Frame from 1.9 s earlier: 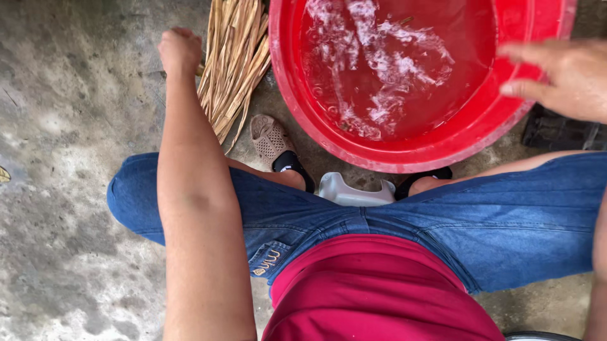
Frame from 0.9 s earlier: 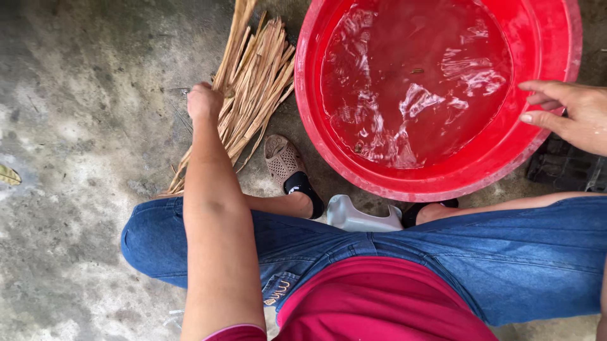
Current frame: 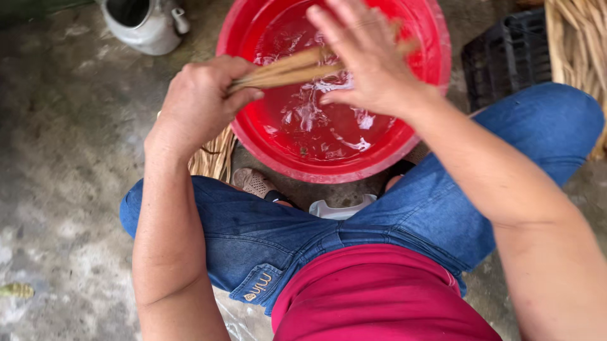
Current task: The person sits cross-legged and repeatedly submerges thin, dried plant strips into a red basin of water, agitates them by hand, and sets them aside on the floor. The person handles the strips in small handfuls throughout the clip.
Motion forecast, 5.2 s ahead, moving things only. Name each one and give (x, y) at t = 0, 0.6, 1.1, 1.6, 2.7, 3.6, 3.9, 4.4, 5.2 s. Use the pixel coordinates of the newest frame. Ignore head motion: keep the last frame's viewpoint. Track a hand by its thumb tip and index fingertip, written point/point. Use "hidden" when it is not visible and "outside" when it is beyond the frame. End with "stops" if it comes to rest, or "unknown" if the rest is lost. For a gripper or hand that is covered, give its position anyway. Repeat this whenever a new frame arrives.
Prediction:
handful of dried plant strips: (280, 73) (366, 35) (342, 43) (328, 14) (321, 53) (312, 60) (332, 79) (272, 103) (324, 93)
left hand: (256, 91)/(252, 68) (277, 73)/(275, 59) (289, 128)/(288, 114) (306, 116)/(302, 98) (321, 104)/(326, 103) (292, 109)/(294, 115) (303, 132)/(306, 130) (226, 148)/(232, 142) (282, 144)/(276, 146)
right hand: (322, 100)/(316, 14) (350, 84)/(374, 79) (342, 119)/(346, 121) (324, 85)/(322, 83) (338, 59)/(319, 73) (300, 93)/(292, 104) (331, 83)/(324, 89) (397, 63)/(383, 69) (314, 97)/(309, 106)

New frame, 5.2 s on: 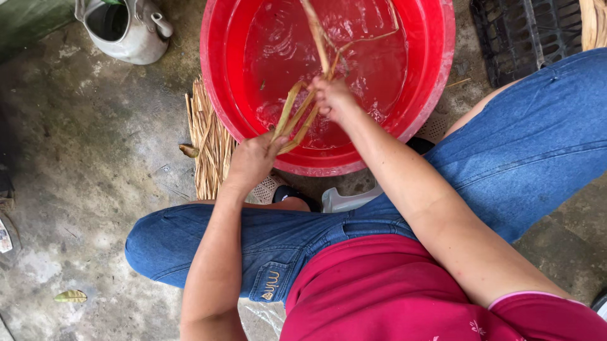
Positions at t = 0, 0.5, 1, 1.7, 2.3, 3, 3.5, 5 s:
handful of dried plant strips: (324, 76) (275, 94) (289, 67) (281, 96) (287, 82) (272, 84) (283, 50) (269, 122)
left hand: (286, 138)/(281, 140) (180, 142)/(189, 145) (283, 139)/(270, 142) (167, 156)/(180, 161) (291, 154)/(287, 158) (193, 101)/(206, 101) (274, 140)/(277, 154) (144, 153)/(160, 154)
right hand: (315, 80)/(311, 90) (387, 49)/(379, 52) (264, 112)/(270, 127) (391, 42)/(382, 46) (272, 102)/(275, 110) (387, 40)/(376, 48) (264, 101)/(264, 102) (373, 74)/(367, 73)

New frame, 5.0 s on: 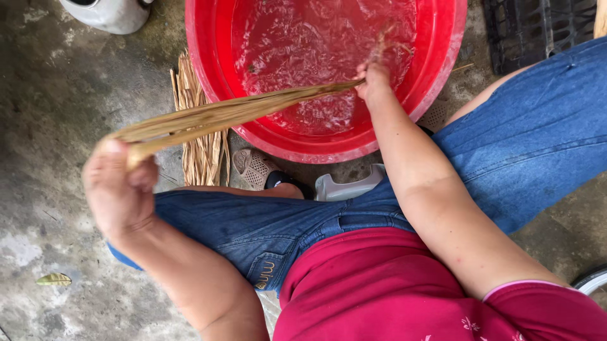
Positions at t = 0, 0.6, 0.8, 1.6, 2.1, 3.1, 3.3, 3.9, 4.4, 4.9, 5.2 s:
handful of dried plant strips: (261, 104) (286, 95) (269, 59) (293, 80) (281, 80) (285, 84) (297, 101) (288, 96) (262, 90) (314, 114) (256, 87)
left hand: (122, 136)/(140, 138) (210, 111)/(231, 112) (167, 86)/(209, 76) (275, 57)/(293, 79) (282, 60)/(290, 62) (293, 83)/(293, 77) (300, 101)/(300, 95) (294, 93)/(291, 92) (266, 80)/(276, 83) (321, 112)/(319, 125) (262, 80)/(266, 92)
right hand: (371, 55)/(365, 54) (266, 136)/(247, 100) (269, 80)/(267, 83) (281, 71)/(276, 79) (292, 48)/(288, 53) (290, 49)/(287, 60) (363, 2)/(350, 20) (297, 44)/(292, 55) outside/(336, 17) (349, 42)/(341, 35) (332, 39)/outside

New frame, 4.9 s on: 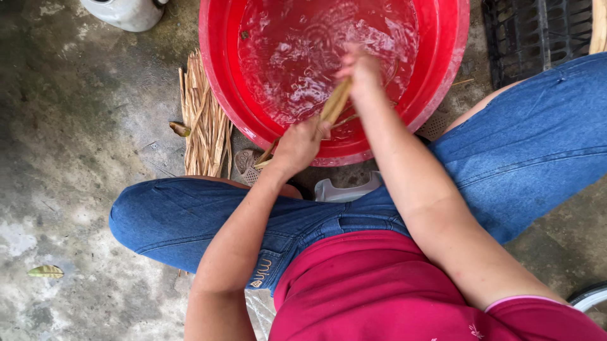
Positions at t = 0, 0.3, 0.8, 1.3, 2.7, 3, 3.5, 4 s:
handful of dried plant strips: (318, 121) (263, 91) (274, 1) (316, 0) (295, 59) (313, 27) (336, 76) (319, 26)
left hand: (324, 120)/(322, 132) (270, 85)/(273, 96) (250, 60)/(215, 22) (313, 108)/(307, 94) (190, 117)/(200, 118) (278, 100)/(285, 108) (258, 124)/(268, 131) (303, 123)/(300, 109)
right hand: (355, 54)/(348, 48) (339, 51)/outside (367, 20)/(368, 13) (363, 81)/(363, 81) (421, 8)/(396, 22) (274, 69)/(273, 81) (406, 20)/(391, 17) (284, 96)/(282, 103)

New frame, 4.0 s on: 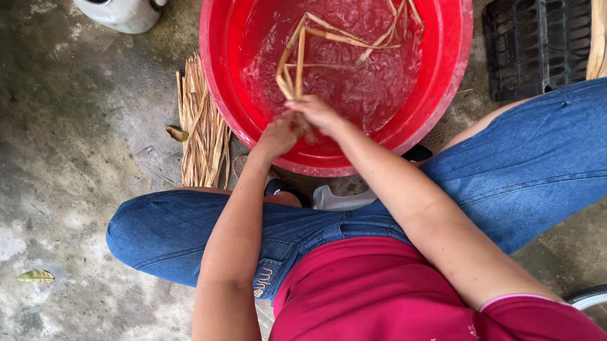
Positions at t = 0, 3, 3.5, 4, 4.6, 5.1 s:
handful of dried plant strips: hidden hidden hidden (190, 137) (128, 130) (189, 86)
left hand: (301, 128)/(298, 114) (170, 121)/(169, 123) (230, 155)/(200, 153) (198, 135)/(191, 145) (133, 135)/(132, 134) (191, 100)/(182, 91)
right hand: (283, 101)/(281, 108) (454, 41)/(446, 14) (462, 48)/(455, 23) (443, 48)/(433, 20) (417, 45)/(405, 14) (327, 83)/outside

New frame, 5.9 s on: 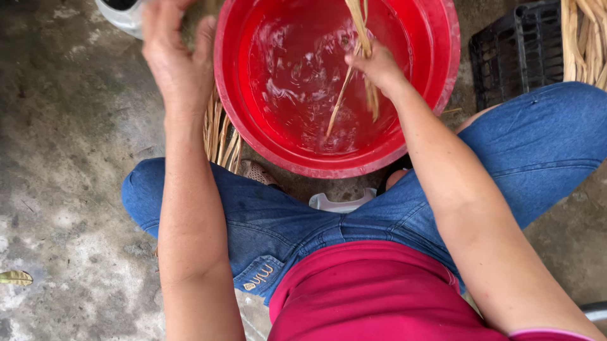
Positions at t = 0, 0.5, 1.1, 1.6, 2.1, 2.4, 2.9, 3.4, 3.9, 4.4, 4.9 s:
handful of dried plant strips: (358, 24) (329, 58) (356, 51) (348, 54) (358, 43) (353, 31) (352, 70) (364, 66) (269, 31) (349, 89) (287, 52)
left hand: (216, 20)/outside (319, 137)/(309, 127) (328, 133)/(329, 125) (334, 113)/(331, 113) (338, 113)/(342, 118) (336, 112)/(337, 124) (278, 113)/(284, 113) (316, 122)/(313, 139) (204, 92)/(217, 101) (309, 137)/(306, 152) (203, 91)/(219, 105)
right hand: (350, 53)/(360, 44) (333, 109)/(331, 110) (338, 96)/(339, 97) (329, 102)/(326, 106) (337, 83)/(326, 93) (336, 82)/(329, 91) (388, 55)/(366, 66) (336, 72)/(336, 77) (384, 55)/(365, 74) (343, 79)/(338, 80) (378, 51)/(356, 65)

